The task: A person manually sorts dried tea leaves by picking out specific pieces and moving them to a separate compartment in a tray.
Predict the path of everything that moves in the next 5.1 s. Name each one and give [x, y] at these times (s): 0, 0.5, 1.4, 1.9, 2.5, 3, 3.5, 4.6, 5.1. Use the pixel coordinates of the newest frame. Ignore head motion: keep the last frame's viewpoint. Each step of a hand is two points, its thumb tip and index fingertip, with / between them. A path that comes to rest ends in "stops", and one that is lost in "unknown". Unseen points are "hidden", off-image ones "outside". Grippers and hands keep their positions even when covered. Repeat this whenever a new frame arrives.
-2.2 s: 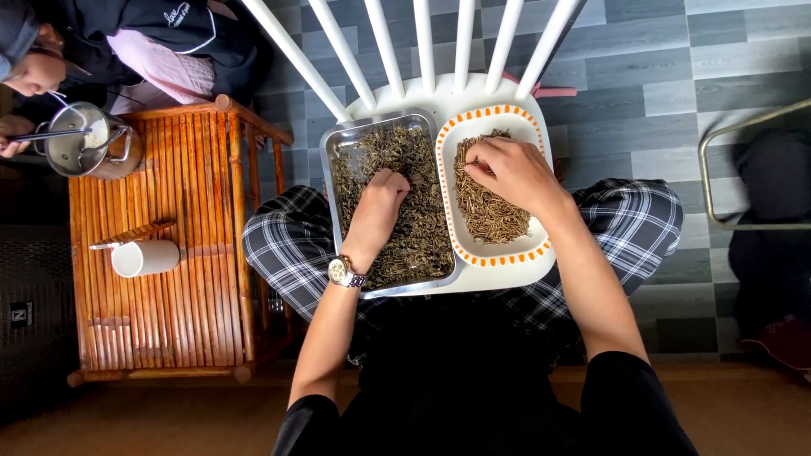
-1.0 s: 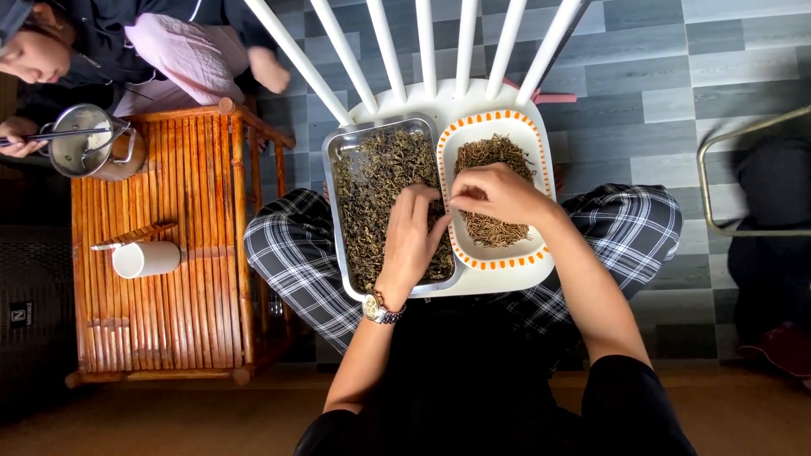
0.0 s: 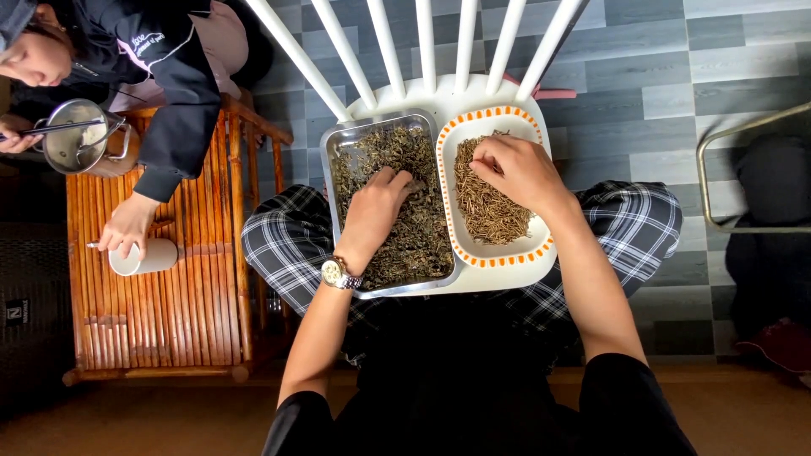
left hand: [406, 193]/[410, 184] [439, 235]/[433, 181] [402, 176]/[405, 170] [422, 193]/[410, 178] [398, 191]/[406, 180] [400, 186]/[406, 178] [412, 209]/[399, 187] [399, 214]/[399, 207] [401, 201]/[401, 204]

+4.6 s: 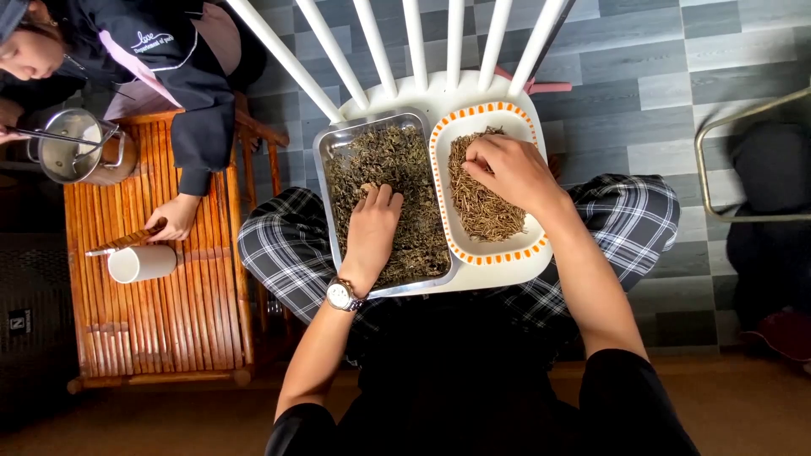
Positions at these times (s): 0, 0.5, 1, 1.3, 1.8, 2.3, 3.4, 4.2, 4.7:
left hand: [394, 214]/[394, 206] [396, 200]/[396, 203] [401, 209]/[391, 199] [399, 207]/[392, 203] [384, 183]/[385, 177] [372, 179]/[372, 174] [384, 185]/[390, 176] [408, 211]/[401, 218] [412, 219]/[409, 222]
right hand: [470, 163]/[474, 162] [469, 164]/[473, 162] [468, 163]/[472, 162] [469, 164]/[473, 163] [466, 165]/[470, 164] [463, 164]/[471, 165] [466, 165]/[470, 162] [433, 203]/[436, 199] [416, 215]/[424, 215]

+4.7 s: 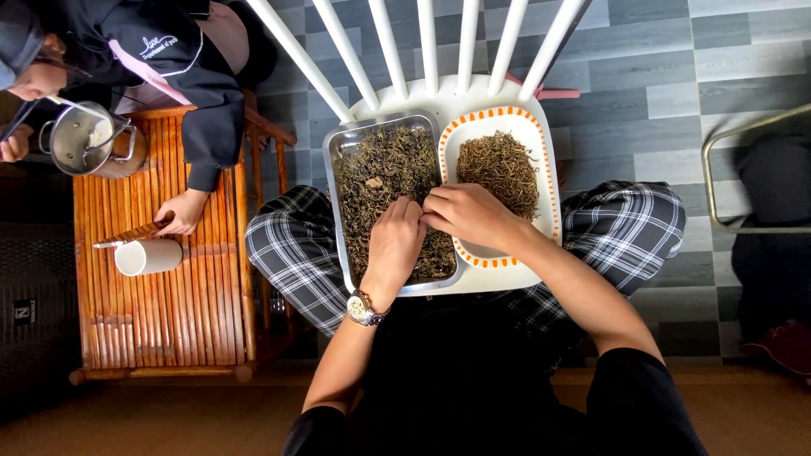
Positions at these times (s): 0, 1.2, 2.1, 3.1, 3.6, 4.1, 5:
left hand: [420, 220]/[417, 222] [424, 256]/[416, 214] [391, 179]/[393, 150] [404, 197]/[397, 197] [405, 204]/[404, 207] [427, 223]/[425, 223] [424, 233]/[412, 208]
right hand: [426, 215]/[433, 215] [489, 159]/[493, 162] [477, 165]/[481, 162] [475, 167]/[478, 162] [469, 178]/[468, 178] [433, 218]/[437, 218] [485, 171]/[490, 170]

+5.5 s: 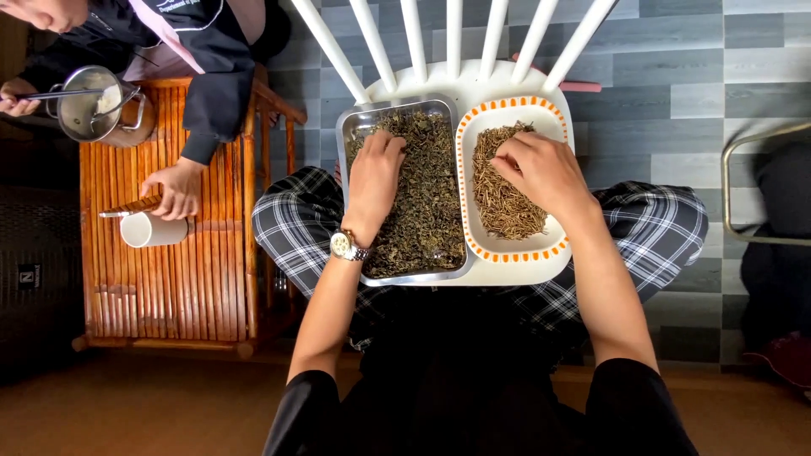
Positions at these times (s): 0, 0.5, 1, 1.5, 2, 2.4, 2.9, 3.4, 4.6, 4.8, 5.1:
dried tea stem: hidden hidden hidden [446, 182] [464, 193] hidden hidden hidden hidden hidden hidden
left hand: [401, 155]/[402, 148] [405, 153]/[401, 153] [403, 154]/[394, 149] [444, 182]/[436, 184] [471, 199]/[457, 199] [437, 154]/[430, 156] [427, 145]/[421, 149] [427, 146]/[419, 145] [455, 194]/[452, 196] [459, 197]/[455, 197] [470, 200]/[461, 194]
right hand: [497, 159]/[502, 161] [497, 157]/[501, 160] [497, 158]/[501, 160] [481, 173]/[480, 176] [472, 191]/[473, 192] [492, 166]/[495, 171] [496, 162]/[503, 162] [495, 162]/[499, 163] [461, 192]/[464, 191] stops

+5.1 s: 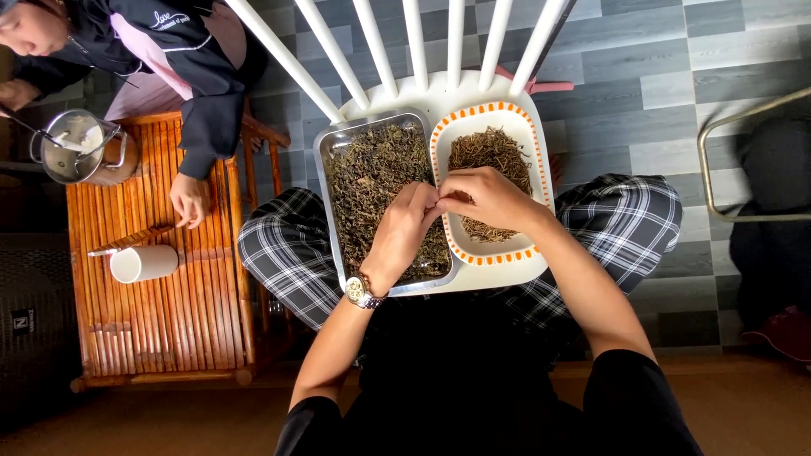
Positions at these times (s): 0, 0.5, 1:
left hand: [445, 206]/[435, 201] [387, 176]/[364, 150] [387, 172]/[383, 168]
right hand: [440, 203]/[440, 202] [481, 176]/[498, 177] [476, 164]/[486, 168]

